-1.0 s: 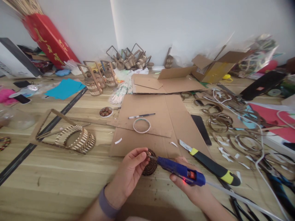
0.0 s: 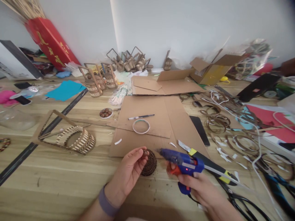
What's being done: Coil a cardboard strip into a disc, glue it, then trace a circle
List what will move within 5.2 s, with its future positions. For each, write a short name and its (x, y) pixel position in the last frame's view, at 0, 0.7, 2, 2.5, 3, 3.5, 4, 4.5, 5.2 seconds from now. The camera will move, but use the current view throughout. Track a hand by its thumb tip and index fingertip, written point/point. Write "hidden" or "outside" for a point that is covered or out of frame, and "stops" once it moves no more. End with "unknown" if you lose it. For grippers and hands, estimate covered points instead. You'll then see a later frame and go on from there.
blue hot glue gun: (183, 162) (186, 154) (209, 143) (233, 127) (227, 128) (221, 128) stops
brown wooden bead: (146, 153) hidden hidden hidden hidden hidden (147, 161) (149, 162) (149, 164)
left hand: (145, 149)/(144, 149) (144, 162)/(147, 159) (146, 161)/(153, 160) (146, 160)/(152, 160) (145, 160)/(151, 160) (146, 161)/(152, 159) (137, 155)/(141, 153) (145, 160)/(149, 152) (147, 163)/(148, 156)
right hand: (176, 174)/(170, 170) (188, 172)/(178, 154) (207, 158)/(199, 154) (221, 128)/(220, 132) unknown

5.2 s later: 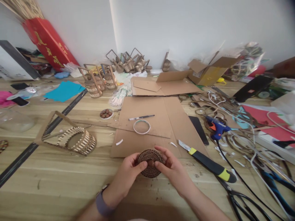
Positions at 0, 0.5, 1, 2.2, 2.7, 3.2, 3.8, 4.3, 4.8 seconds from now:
coiled cardboard disc: (150, 163) (151, 165) (151, 166) (151, 165) (153, 167) (153, 166) (153, 166) (152, 166) (153, 171)
brown wooden bead: (151, 163) (151, 165) (152, 167) (152, 167) (154, 170) (154, 168) (154, 167) (153, 167) (156, 173)
left hand: (149, 162)/(149, 156) (150, 164)/(151, 158) (150, 165)/(150, 156) (149, 164)/(149, 160) (150, 166)/(151, 161) (150, 166)/(150, 158) (151, 164)/(150, 157) (151, 164)/(151, 161) (151, 161)/(155, 168)
right hand: (153, 160)/(154, 148) (153, 162)/(153, 151) (154, 162)/(152, 153) (153, 163)/(153, 155) (154, 166)/(156, 158) (154, 164)/(155, 157) (155, 163)/(154, 158) (157, 164)/(154, 160) (157, 159)/(152, 167)

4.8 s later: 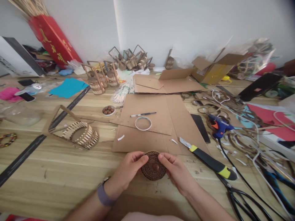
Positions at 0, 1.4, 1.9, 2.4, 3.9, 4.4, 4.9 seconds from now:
brown wooden bead: (156, 167) (155, 166) (155, 167) (156, 164) (156, 166) (155, 168) (154, 173)
left hand: (151, 156)/(155, 163) (156, 164)/(153, 155) (155, 165)/(152, 155) (155, 163)/(155, 160) (155, 164)/(157, 164) (155, 169)/(156, 167) (154, 173)/(155, 171)
right hand: (158, 154)/(152, 162) (157, 158)/(155, 163) (158, 159)/(156, 165) (159, 157)/(156, 161) (160, 155)/(156, 165) (157, 158)/(155, 169) (157, 165)/(153, 173)

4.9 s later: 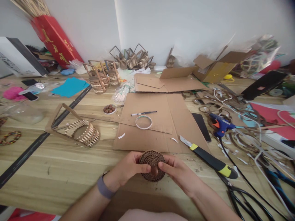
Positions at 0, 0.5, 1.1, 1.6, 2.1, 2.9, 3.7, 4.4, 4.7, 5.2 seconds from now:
coiled cardboard disc: (153, 166) (154, 158) (154, 162) (154, 162) (154, 164) (154, 164) (160, 154) (164, 152) (180, 153) (161, 144)
brown wooden bead: (154, 171) (156, 161) (156, 168) (154, 168) (155, 169) (156, 168) (163, 152) (168, 149) (188, 147) (164, 139)
woven basket with handle: (84, 133) (84, 133) (84, 133) (84, 133) (84, 133) (84, 133) (84, 133) (88, 136) (133, 136) (154, 149)
left hand: (155, 170)/(156, 169) (150, 158)/(152, 156) (153, 164)/(155, 161) (151, 163)/(154, 159) (152, 165)/(155, 162) (152, 164)/(155, 161) (124, 154)/(124, 139) (56, 109)/(59, 102) (116, 112)/(118, 107) (151, 135)/(153, 128)
right hand: (157, 163)/(153, 170) (160, 156)/(154, 158) (161, 153)/(154, 159) (158, 162)/(153, 164) (159, 159)/(152, 164) (160, 153)/(156, 160) (163, 156)/(163, 150) (167, 152)/(166, 146) (186, 150)/(183, 144) (165, 136)/(161, 135)

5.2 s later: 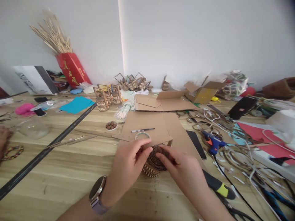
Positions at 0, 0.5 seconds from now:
left hand: (149, 148)/(150, 142) (140, 142)/(144, 138)

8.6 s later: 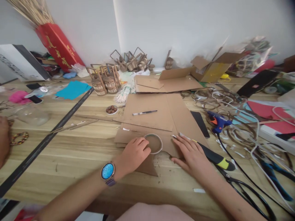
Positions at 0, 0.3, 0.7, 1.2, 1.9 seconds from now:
scrap cardboard piece: (150, 149) (149, 151) (151, 162) (154, 155) (162, 159)
white tape ring: (153, 144) (152, 147) (157, 153) (157, 153) (149, 139)
black and yellow utility knife: (211, 156) (211, 156) (211, 156) (211, 156) (220, 153)
left hand: (145, 152)/(146, 154) (144, 154)/(149, 149) (137, 165)/(130, 145) (151, 171)/(146, 143) (135, 147)/(142, 123)
right hand: (173, 154)/(173, 140) (171, 157)/(170, 144) (175, 168)/(176, 153) (177, 167)/(178, 155) (215, 154)/(220, 151)

